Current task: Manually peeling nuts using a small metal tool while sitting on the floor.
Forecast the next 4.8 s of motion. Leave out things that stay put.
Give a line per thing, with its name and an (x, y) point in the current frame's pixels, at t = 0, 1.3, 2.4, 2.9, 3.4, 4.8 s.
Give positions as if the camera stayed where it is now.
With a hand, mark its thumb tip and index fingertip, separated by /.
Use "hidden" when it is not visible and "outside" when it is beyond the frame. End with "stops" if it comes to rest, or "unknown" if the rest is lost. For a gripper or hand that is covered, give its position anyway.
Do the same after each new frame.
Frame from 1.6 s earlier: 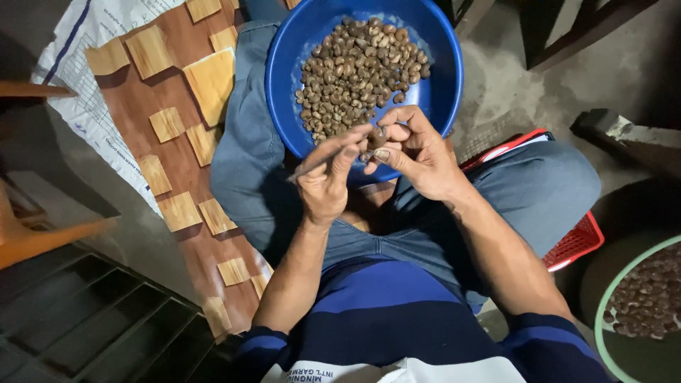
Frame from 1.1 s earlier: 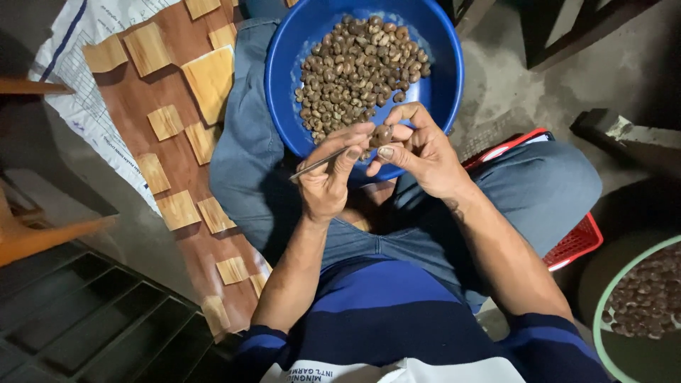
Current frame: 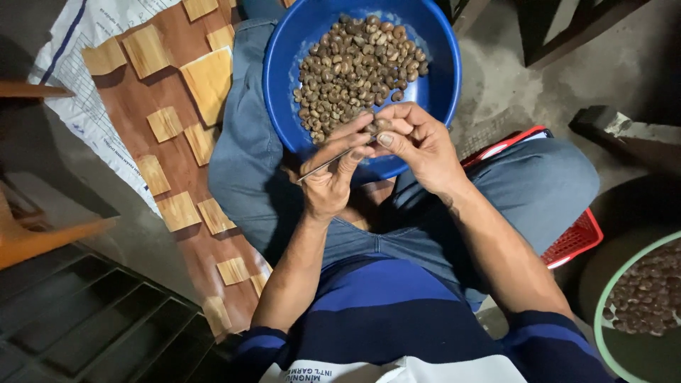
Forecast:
small flat metal blade tool: (331, 162) (329, 159) (330, 165) (321, 167) (308, 160) (350, 148)
brown cashew nut: (380, 128) (377, 130) (371, 126) (367, 129) (429, 105) hidden
left hand: (362, 143)/(369, 134) (359, 146)/(367, 135) (358, 148)/(368, 139) (352, 146)/(362, 136) (337, 142)/(343, 132) (371, 144)/(370, 131)
right hand: (383, 135)/(380, 115) (381, 137)/(382, 117) (385, 136)/(386, 127) (385, 138)/(387, 134) (450, 126)/(452, 124) (556, 178)/(577, 141)

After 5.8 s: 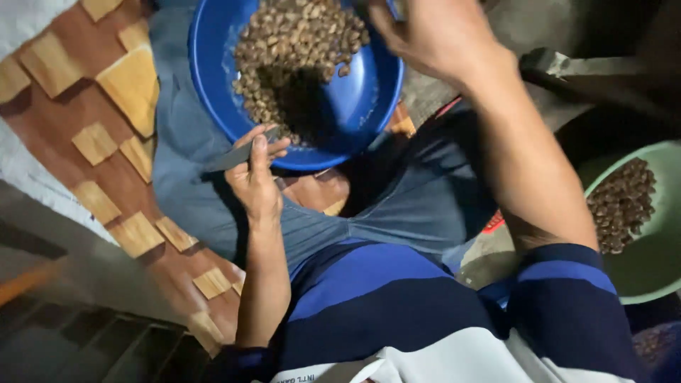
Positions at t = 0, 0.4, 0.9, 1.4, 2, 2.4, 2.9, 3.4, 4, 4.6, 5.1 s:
small flat metal blade tool: (240, 152) (225, 154) (233, 149) (234, 171) (253, 176) (248, 169) (247, 173) (241, 171) (244, 175) (239, 175) (239, 172)
left hand: (260, 142)/(265, 129) (239, 141)/(243, 130) (248, 134)/(252, 125) (244, 158)/(251, 141) (264, 156)/(261, 136) (261, 154)/(259, 135) (258, 158)/(258, 142) (252, 156)/(253, 141) stops
right hand: (377, 7)/(387, 1) (325, 107)/(336, 114) (320, 122)/(319, 116) (277, 120)/(270, 100) (292, 136)/(273, 123) (293, 136)/(281, 128) (297, 137)/(284, 130) (299, 143)/(287, 132) (287, 140)/(277, 119) (276, 150)/(274, 119) (280, 148)/(280, 119)

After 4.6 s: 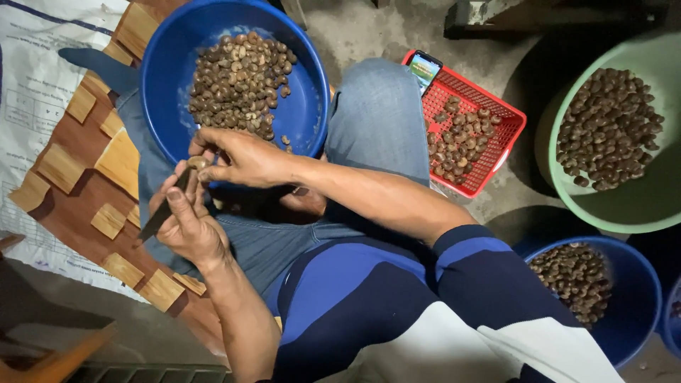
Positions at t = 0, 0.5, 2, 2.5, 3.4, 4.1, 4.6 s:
small flat metal blade tool: (164, 207) (166, 205) (162, 205) (162, 208) (165, 210) (161, 209) (177, 196)
left hand: (168, 188)/(173, 176) (172, 188)/(177, 177) (161, 193)/(166, 179) (163, 193)/(168, 181) (170, 195)/(174, 183) (169, 195)/(170, 183) (183, 180)/(186, 169)
right hand: (201, 178)/(194, 152) (205, 175)/(197, 150) (201, 178)/(198, 155) (191, 178)/(191, 154) (199, 184)/(193, 162) (432, 13)/(443, 11) (482, 107)/(488, 105)

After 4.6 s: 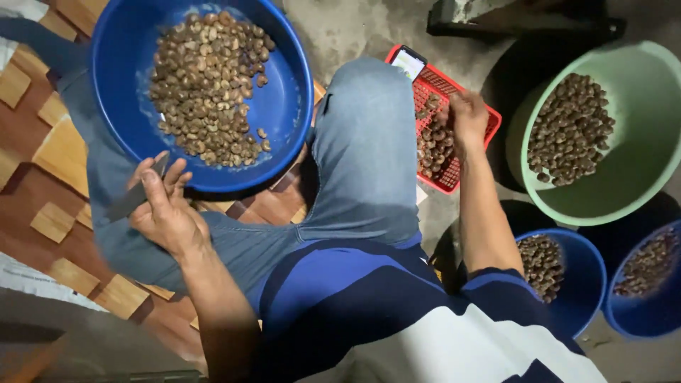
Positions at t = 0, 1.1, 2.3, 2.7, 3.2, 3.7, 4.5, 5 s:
small flat metal blade tool: (138, 193) (123, 189) (170, 164) stops
left hand: (144, 175)/(147, 162) (131, 172)/(137, 164) (184, 148)/(188, 138) (181, 148)/(187, 140) (178, 151)/(185, 141) (178, 151)/(186, 142) (184, 151)/(192, 145) (178, 150)/(187, 142)
right hand: (454, 95)/(459, 93) (248, 136)/(236, 127) (208, 143)/(210, 131) (207, 142)/(210, 129) (207, 144)/(211, 131) (206, 144)/(209, 133) (211, 141)/(211, 128) (213, 146)/(212, 130)

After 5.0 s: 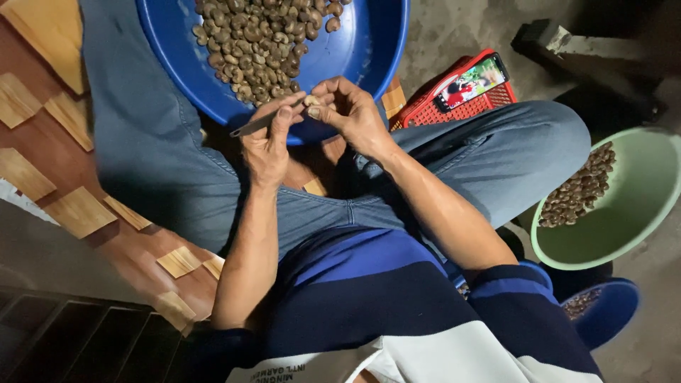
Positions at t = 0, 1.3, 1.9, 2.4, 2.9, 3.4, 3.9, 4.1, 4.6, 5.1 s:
small flat metal blade tool: (265, 120) (265, 122) (265, 120) (263, 117) (254, 114) (255, 117) (252, 119) (249, 119) (249, 115) (245, 110)
left hand: (286, 107)/(295, 98) (290, 114)/(294, 102) (288, 111)/(293, 98) (286, 111)/(290, 98) (274, 105)/(281, 94) (269, 110)/(276, 96) (267, 111)/(272, 99) (264, 110)/(270, 99) (266, 107)/(268, 96) (263, 103)/(267, 92)
right hand: (309, 111)/(313, 90) (319, 106)/(319, 94) (320, 105)/(315, 87) (316, 112)/(317, 96) (577, 6)/outside (588, 102)/(602, 84) (483, 91)/(516, 55) (454, 91)/(500, 43) (501, 71)/(513, 32) (496, 2)/outside

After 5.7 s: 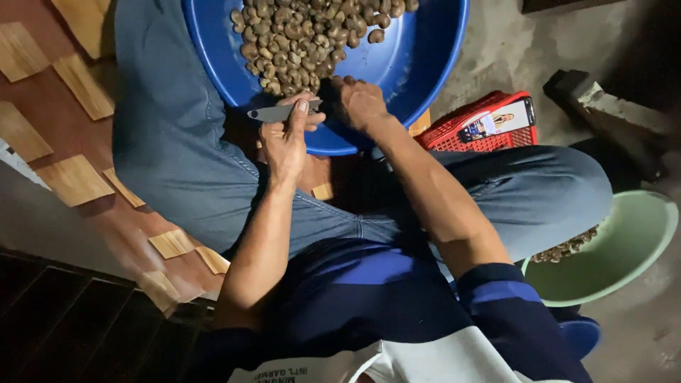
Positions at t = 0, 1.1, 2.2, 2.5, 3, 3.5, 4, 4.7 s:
small flat metal blade tool: (284, 111) (328, 181) (334, 203) (334, 202) (334, 202) (330, 198) (334, 204) (339, 204)
brown cashew nut: hidden (385, 152) (384, 171) (383, 169) (377, 163) (381, 166) (383, 165) (379, 161)
left hand: (303, 103)/(310, 96) (359, 175)/(371, 162) (365, 192)/(375, 181) (366, 192)/(376, 179) (369, 191)/(377, 180) (365, 188)/(374, 177) (368, 195)/(377, 181) (372, 190)/(379, 180)
right hand: (343, 100)/(344, 99) (389, 164)/(389, 134) (372, 184)/(387, 162) (370, 183)/(383, 161) (372, 179)/(380, 155) (372, 182)/(376, 157) (381, 177)/(387, 160) (373, 176)/(387, 160)

